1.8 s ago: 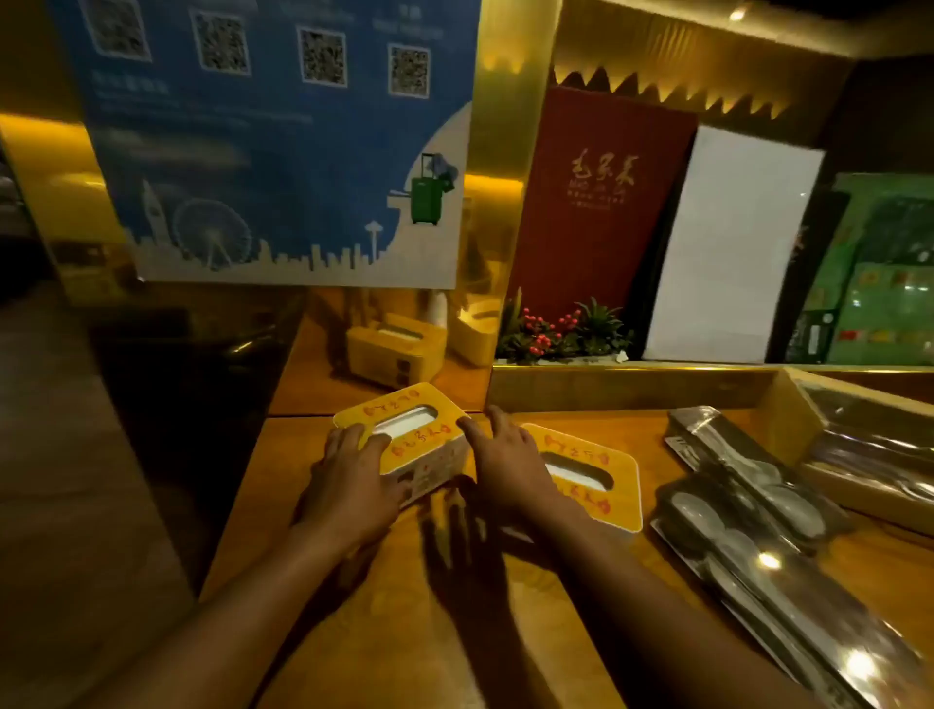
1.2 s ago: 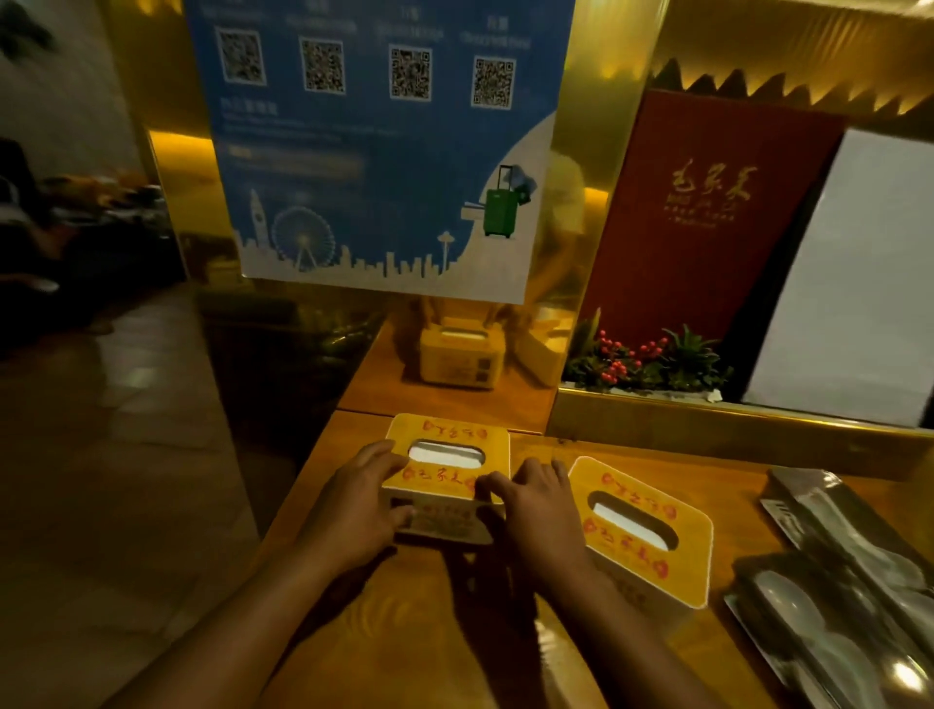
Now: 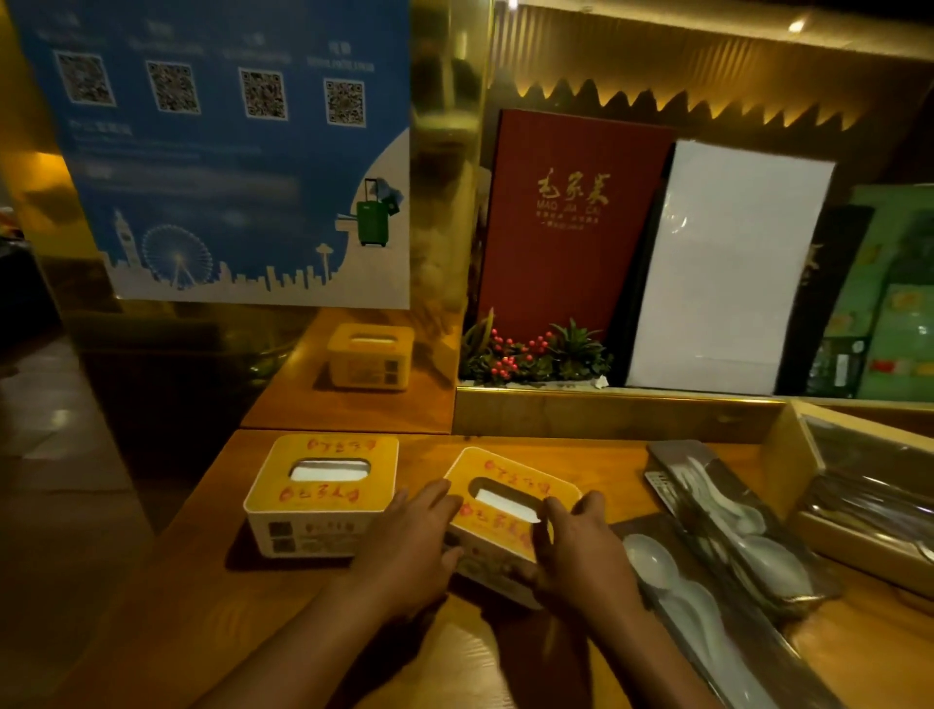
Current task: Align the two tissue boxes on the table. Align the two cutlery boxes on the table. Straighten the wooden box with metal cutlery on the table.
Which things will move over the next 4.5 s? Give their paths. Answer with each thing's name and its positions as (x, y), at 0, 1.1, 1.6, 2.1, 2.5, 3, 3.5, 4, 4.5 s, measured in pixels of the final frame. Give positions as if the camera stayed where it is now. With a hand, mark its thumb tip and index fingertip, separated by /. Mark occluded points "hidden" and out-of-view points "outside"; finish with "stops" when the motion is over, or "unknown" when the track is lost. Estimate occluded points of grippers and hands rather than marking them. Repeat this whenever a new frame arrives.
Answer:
smaller yellow-topped tissue box: (505, 522) (478, 495) (468, 492) stops
grey cutlery box with spoons and small cup: (700, 629) (763, 699) (730, 670) (660, 576) (634, 519) (644, 513) (614, 513) (604, 519) (597, 523)
grey cutlery box with spoons and white ladle: (737, 523) (737, 523) (737, 523) (737, 523) (737, 523) (728, 521) (719, 522) (721, 524) (719, 529)
wooden box with metal cutlery: (864, 494) (864, 494) (864, 494) (864, 494) (864, 494) (864, 494) (864, 494) (864, 494) (882, 519)
left hand: (467, 544)/(465, 485) (512, 572)/(488, 485) outside/(717, 651) (693, 684)/(657, 581) (639, 587)/(625, 525) (743, 577)/(708, 511) (697, 573)/(672, 520) (692, 585)/(667, 532) (848, 523)/(802, 480)
right hand: (503, 564)/(538, 504) (612, 570)/(612, 522) outside/(807, 697) (686, 668)/(686, 585) (671, 595)/(651, 529) (793, 618)/(774, 522) (767, 600)/(758, 526) (764, 604)/(764, 525) outside

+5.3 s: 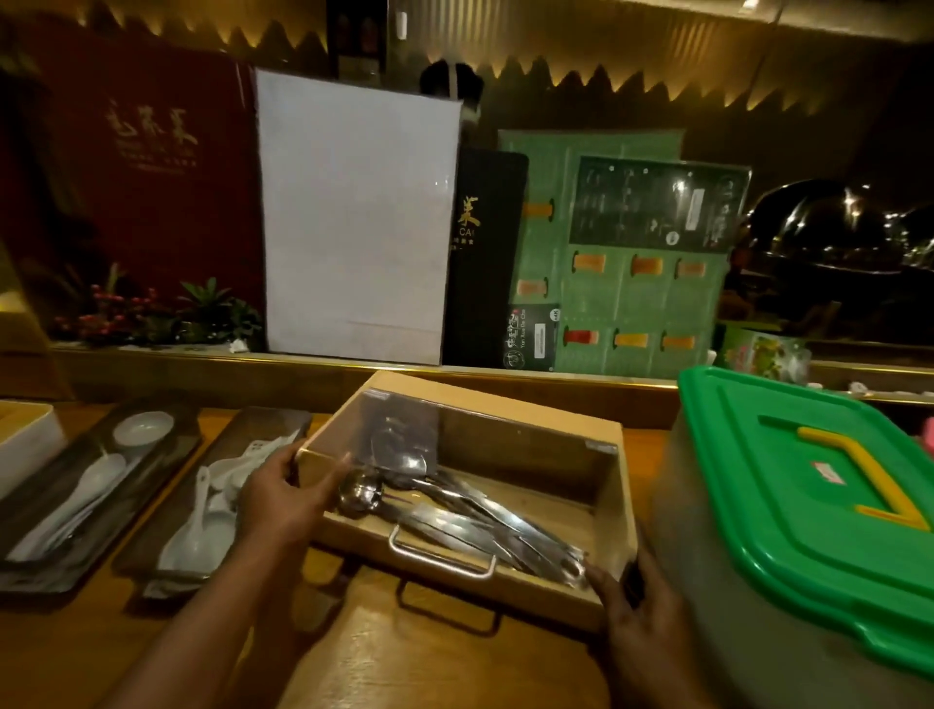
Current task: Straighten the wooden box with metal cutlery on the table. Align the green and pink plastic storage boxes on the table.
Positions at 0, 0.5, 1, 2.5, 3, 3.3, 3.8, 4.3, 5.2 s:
wooden box with metal cutlery: (474, 490) (450, 478) (437, 470) (393, 447) stops
green-lidded plastic storage box: (810, 534) (810, 534) (810, 534) (856, 565) (815, 507) (788, 492) (775, 486) stops
left hand: (354, 456)/(324, 439) (328, 475)/(297, 463) (334, 469)/(312, 467) (834, 691)/(730, 567) (832, 617)/(731, 533) (817, 600)/(709, 518) outside/(877, 657) outside outside
right hand: (579, 559)/(619, 517) (572, 518)/(595, 472) (578, 520)/(596, 472) outside/(927, 638) (879, 618)/(869, 557) (858, 597)/(846, 537) outside outside outside

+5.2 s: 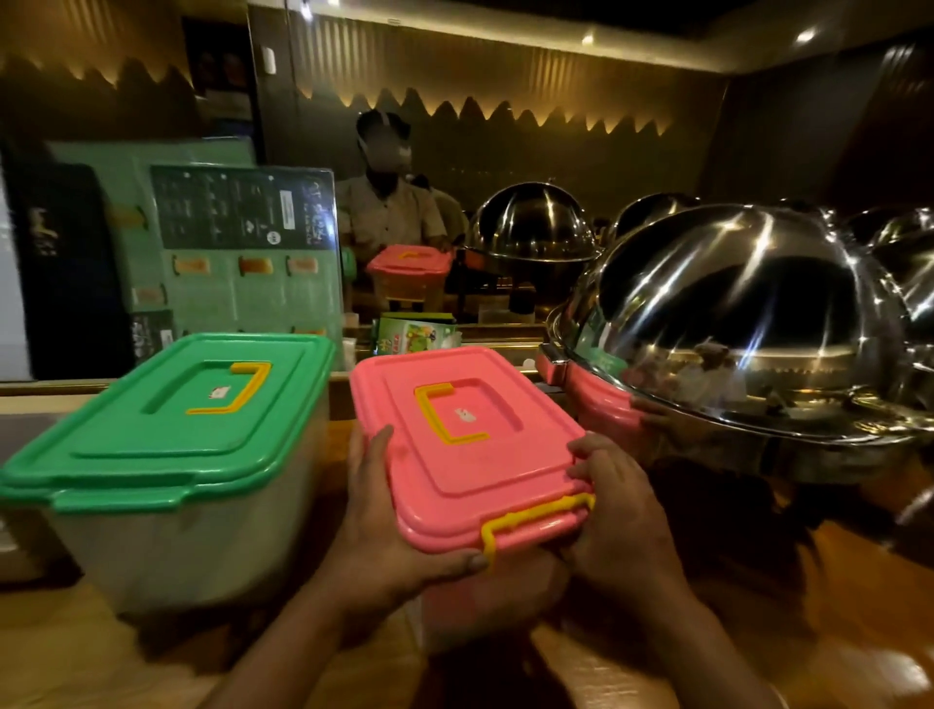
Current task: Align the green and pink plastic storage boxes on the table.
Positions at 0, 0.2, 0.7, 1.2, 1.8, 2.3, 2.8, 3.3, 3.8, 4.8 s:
green-lidded plastic storage box: (187, 456) (187, 456) (187, 456) (187, 456) (187, 456) (187, 456) (210, 454) (233, 450) (286, 436) (300, 440)
pink-lidded plastic storage box: (470, 475) (461, 460) (459, 439) (463, 433) (462, 428) (462, 423) (472, 418) stops
left hand: (482, 579)/(389, 420) (447, 528)/(390, 414) (424, 476)/(389, 390) (430, 467)/(394, 384) (434, 460)/(398, 381) (427, 468)/(383, 393) (145, 462)/(121, 384) (72, 498)/(103, 395) (159, 469)/(162, 381) (183, 474)/(164, 386)
right hand: (541, 527)/(568, 477) (506, 508)/(549, 455) (503, 500)/(522, 432) (507, 487)/(526, 412) (503, 487)/(523, 412) (478, 468)/(511, 397) (205, 493)/(262, 426) (200, 495)/(273, 441) (280, 468)/(331, 423) (335, 480)/(342, 436)

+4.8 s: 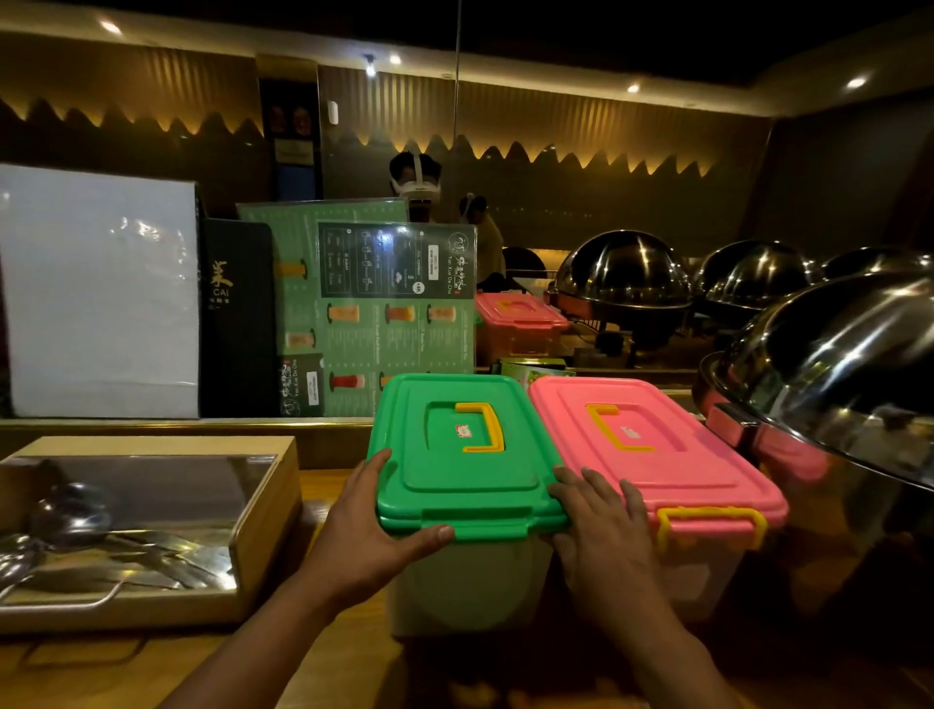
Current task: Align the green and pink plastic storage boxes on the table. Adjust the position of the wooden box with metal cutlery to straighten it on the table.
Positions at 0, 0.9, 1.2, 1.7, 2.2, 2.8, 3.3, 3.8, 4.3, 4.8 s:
wooden box with metal cutlery: (131, 526) (131, 526) (131, 526) (143, 527) (129, 534) (227, 525) (258, 521) (257, 522) (263, 520) (268, 518)
green-lidded plastic storage box: (467, 490) (474, 490) (491, 483) (520, 486) stops
left hand: (449, 535)/(388, 440) (437, 542)/(391, 442) (308, 550)/(267, 452) outside outside (75, 518)/(74, 501) (126, 510)/(113, 492) stops
right hand: (553, 541)/(548, 495) (552, 552)/(547, 493) (428, 548)/(431, 511) (194, 565)/(244, 540) (196, 553)/(246, 536) (301, 545)/(329, 536) (338, 541)/(371, 526) (360, 582)/(358, 530) (369, 589)/(370, 534) (359, 576)/(362, 529)

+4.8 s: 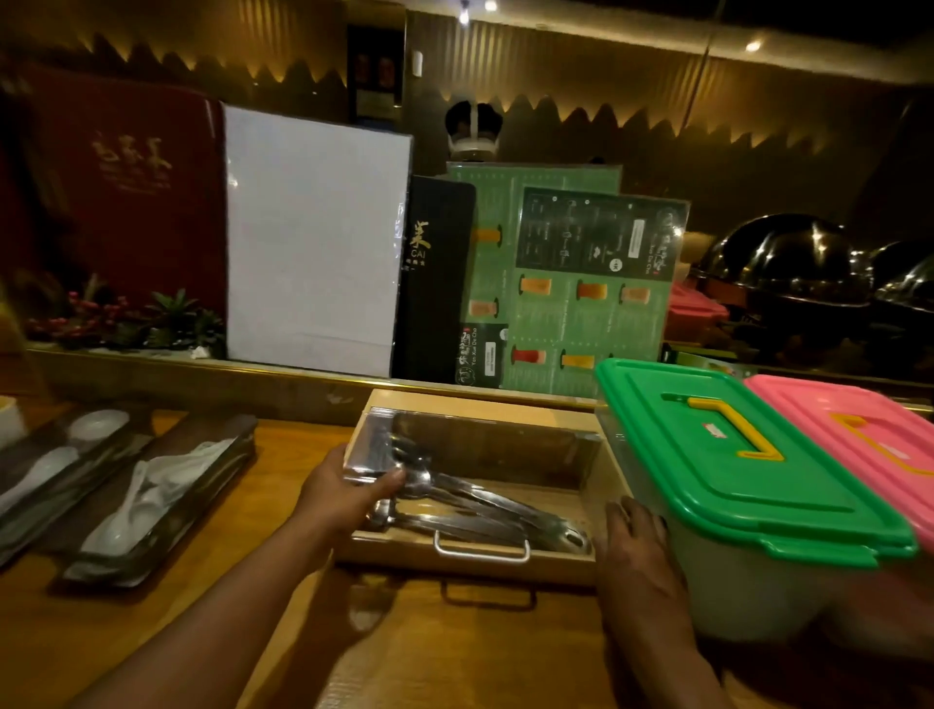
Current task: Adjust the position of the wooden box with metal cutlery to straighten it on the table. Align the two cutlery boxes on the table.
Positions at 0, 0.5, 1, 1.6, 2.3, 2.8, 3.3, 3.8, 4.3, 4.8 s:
grey cutlery box with spoons and small cup: (51, 468) (51, 468) (51, 468) (51, 468) (51, 468) (51, 468) (51, 468) (51, 468) (69, 490) (186, 502)
grey cutlery box with spoons and white ladle: (158, 494) (158, 494) (133, 496) (184, 492) (302, 497) (315, 495) (300, 493) stops
wooden box with metal cutlery: (482, 487) (505, 487) stops
left hand: (403, 474)/(369, 447) (347, 492)/(316, 446) (53, 512)/(70, 466) (130, 537)/(142, 488) (249, 534)/(272, 484) (261, 528)/(285, 480) (227, 521)/(234, 472) outside outside (85, 550)/(111, 478)
right hand: (614, 563)/(611, 517) (525, 583)/(531, 534) (83, 584)/(146, 491) (158, 572)/(184, 515) (261, 598)/(294, 538) (264, 616)/(307, 548) (235, 574)/(284, 510) outside/(33, 475) outside/(30, 487) (112, 595)/(156, 528)

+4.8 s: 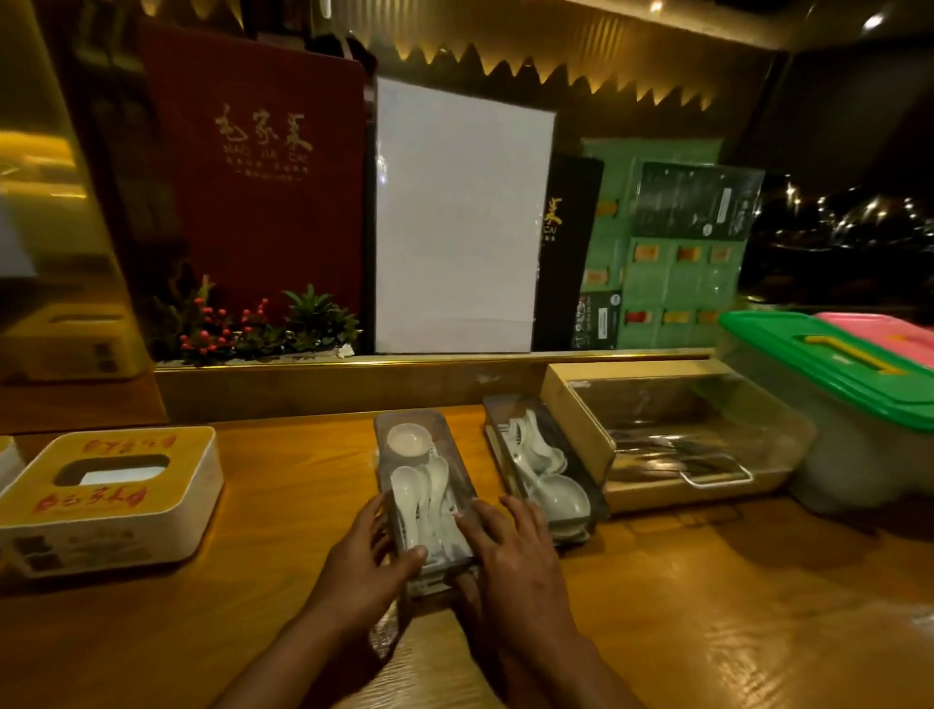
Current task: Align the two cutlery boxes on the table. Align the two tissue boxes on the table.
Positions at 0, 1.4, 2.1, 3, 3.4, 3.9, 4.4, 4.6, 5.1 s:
smaller yellow-topped tissue box: (114, 497) (114, 497) (114, 497) (128, 493) (241, 467) (357, 435) (373, 430) stops
grey cutlery box with spoons and small cup: (423, 497) (459, 478) (458, 475) (494, 476) stops
left hand: (429, 552)/(395, 485) (459, 519)/(453, 464) (459, 515)/(456, 461) (33, 501)/outside (157, 497)/(151, 452) (303, 451)/(292, 410) (333, 455)/(312, 404) (331, 458)/(312, 404) (267, 464)/(246, 395)
right hand: (455, 587)/(461, 520) (480, 573)/(491, 507) (479, 563)/(488, 497) (119, 549)/(143, 486) (254, 491)/(270, 456) (381, 445)/(395, 416) (400, 441)/(415, 409) (400, 443)/(415, 411) (381, 445)/(409, 418)

